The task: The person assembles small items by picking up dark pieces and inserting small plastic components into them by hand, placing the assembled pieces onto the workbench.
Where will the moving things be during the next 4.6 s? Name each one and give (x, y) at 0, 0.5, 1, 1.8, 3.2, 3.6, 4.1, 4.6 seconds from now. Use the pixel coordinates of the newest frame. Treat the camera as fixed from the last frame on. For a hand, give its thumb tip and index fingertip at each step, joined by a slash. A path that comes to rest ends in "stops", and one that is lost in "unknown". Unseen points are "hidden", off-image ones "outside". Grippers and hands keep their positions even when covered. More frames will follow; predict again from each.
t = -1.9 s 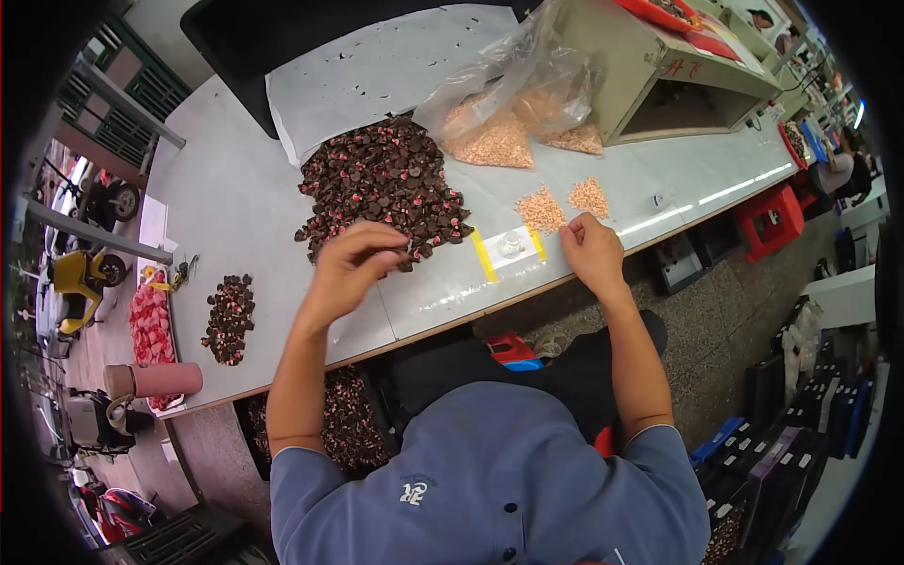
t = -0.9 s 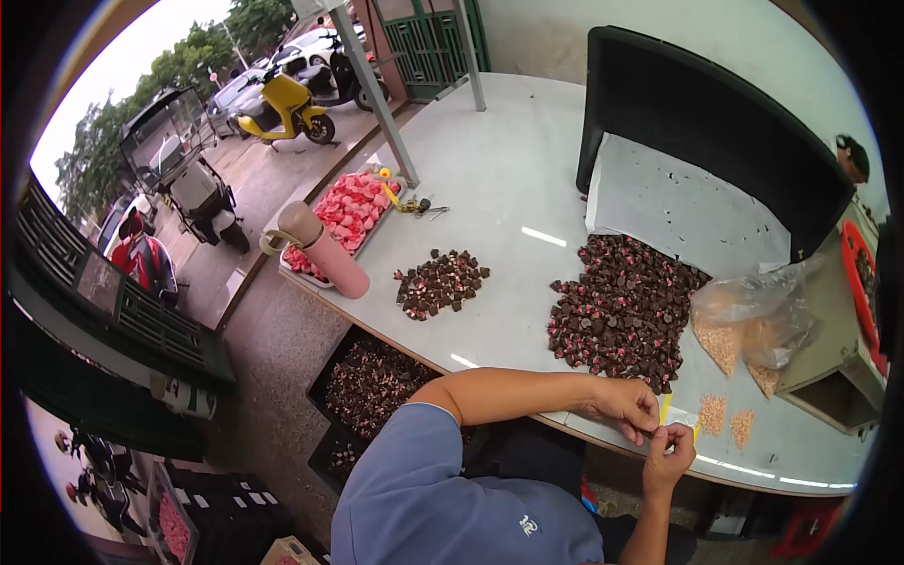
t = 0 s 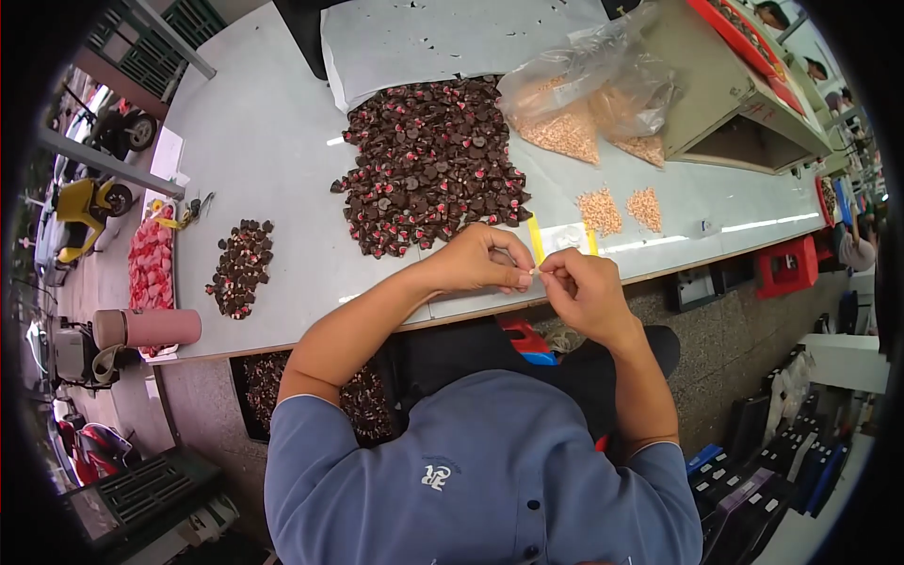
small dark brown plastic piece: (517, 278) (515, 291) (514, 289) (508, 273) (531, 269) stops
left hand: (525, 279)/(524, 271) (528, 291)/(523, 286) (528, 292)/(525, 287) (506, 273)/(513, 266) (527, 269)/(535, 263) (529, 268)/(537, 262) (525, 259)/(535, 256) (524, 258)/(530, 256)
right hand: (548, 273)/(549, 265) (540, 285)/(543, 279) (541, 285)/(545, 281) (582, 255)/(592, 252) (590, 239)/(591, 236) (591, 238)/(593, 237) (547, 265)/(549, 261) (541, 263)/(543, 261)

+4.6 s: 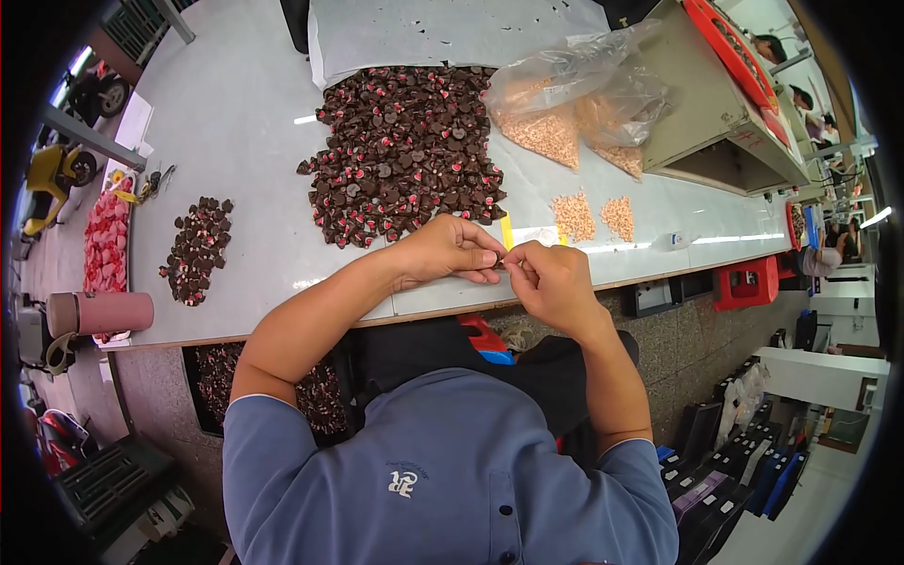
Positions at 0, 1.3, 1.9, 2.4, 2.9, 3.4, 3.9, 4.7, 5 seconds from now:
small dark brown plastic piece: (499, 263) (491, 266) (494, 282) (491, 281) (492, 286) (503, 273) (506, 270) (502, 265) (501, 264)
left hand: (496, 257)/(501, 255) (489, 262)/(495, 257) (496, 268)/(497, 273) (497, 277)/(498, 276) (498, 283)/(497, 283) (501, 274)/(506, 270) (501, 266)/(509, 264) (497, 260)/(506, 256) (495, 259)/(504, 258)
right hand: (513, 264)/(517, 262) (614, 247)/(618, 248) (503, 265)/(508, 266) (515, 276)/(517, 271) (512, 281)/(515, 275) (569, 249)/(571, 245) (562, 242)/(566, 239) (518, 263)/(521, 259) (515, 256)/(523, 248)

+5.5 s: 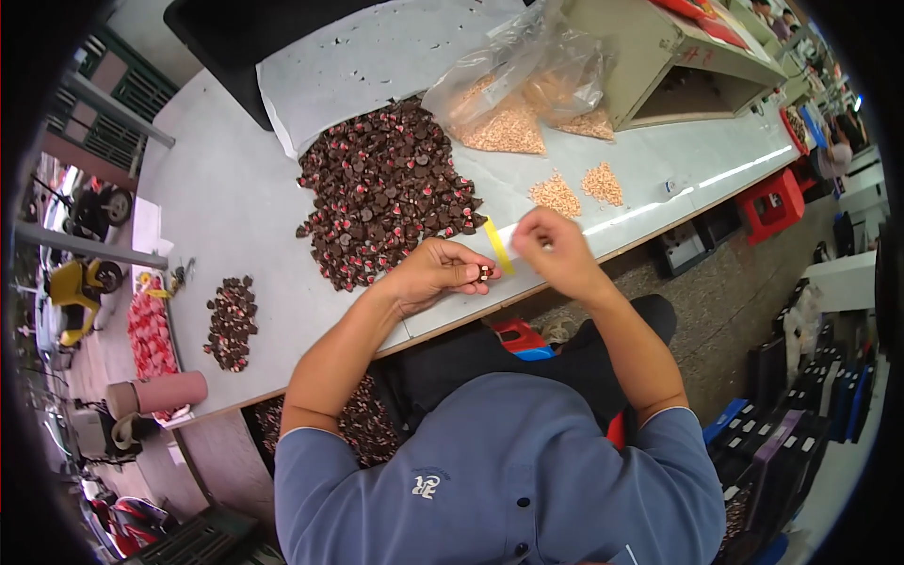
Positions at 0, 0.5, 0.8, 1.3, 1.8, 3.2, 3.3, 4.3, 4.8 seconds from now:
small dark brown plastic piece: (484, 273) (454, 253) (339, 224) hidden hidden hidden hidden hidden hidden
left hand: (478, 269)/(489, 265) (454, 253)/(459, 244) (343, 229)/(330, 205) (260, 284)/(240, 269) (253, 271)/(233, 259) (251, 278)/(229, 267) (249, 279)/(227, 268) (455, 262)/(444, 255) (231, 280)/(239, 271)
right hand: (515, 239)/(519, 239) (564, 204)/(566, 208) (559, 203)/(562, 208) (556, 205)/(561, 209) (559, 206)/(563, 210) (558, 191)/(560, 199) (555, 190)/(558, 199) (565, 190)/(566, 204) (559, 195)/(561, 206)

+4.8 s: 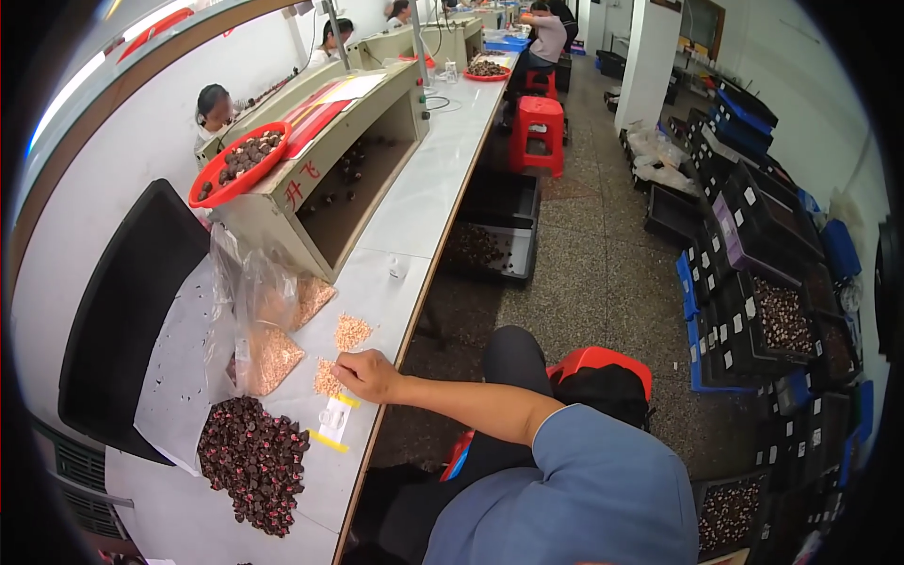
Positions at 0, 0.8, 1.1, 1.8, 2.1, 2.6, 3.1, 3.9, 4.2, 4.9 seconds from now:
left hand: outside outside outside outside outside outside outside (186, 551)/(206, 564) (200, 553)/(215, 562) outside/(206, 563)

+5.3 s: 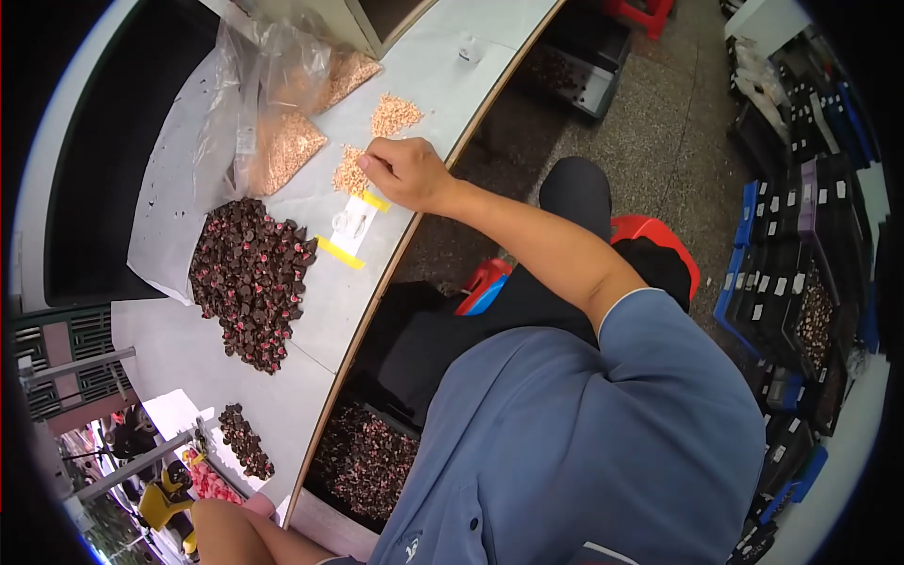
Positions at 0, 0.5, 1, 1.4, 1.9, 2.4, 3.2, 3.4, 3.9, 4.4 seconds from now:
small dark brown plastic piece: hidden hidden hidden hidden (326, 324) (321, 308) (363, 298) (358, 296) (359, 294) (356, 289)
right hand: (363, 162)/(378, 167) (365, 161)/(381, 168) (379, 155)/(382, 162) (380, 151)/(387, 159) (383, 162)/(386, 161) (389, 175)/(393, 170) (361, 279)/(364, 273) (357, 278)/(356, 275) (360, 276)/(356, 272) (360, 266)/(355, 264)

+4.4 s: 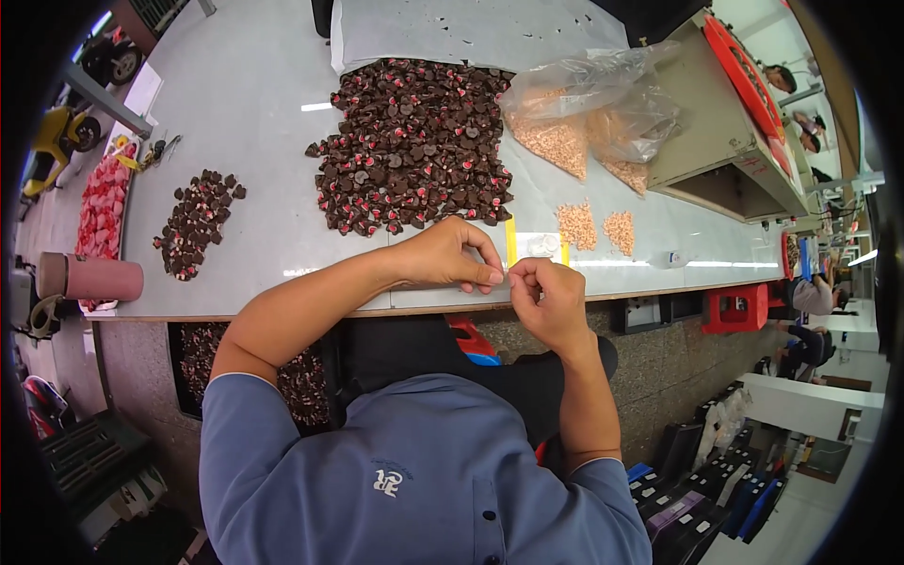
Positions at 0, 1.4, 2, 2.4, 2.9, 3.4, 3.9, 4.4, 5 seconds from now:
small dark brown plastic piece: (494, 281) (505, 264) (501, 265) (497, 256) (487, 261) (493, 262) (489, 275) (486, 276) (497, 274)
tiny peach plastic insert: hidden hidden hidden hidden hidden (609, 244) (501, 266) (500, 269) (532, 255)
left hand: (500, 278)/(497, 276) (499, 264)/(508, 258) (498, 264)/(506, 258) (495, 256)/(504, 248) (482, 260)/(491, 253) (489, 259)/(496, 252) (489, 267)/(494, 268) (490, 266)/(490, 267) (494, 273)/(500, 270)
right hand: (517, 275)/(521, 272) (532, 269)/(533, 265) (514, 269)/(519, 265) (534, 257)/(540, 253) (623, 259)/(626, 257) (607, 248)/(609, 247) (505, 269)/(510, 259) (514, 272)/(519, 259) (539, 265)/(542, 259)

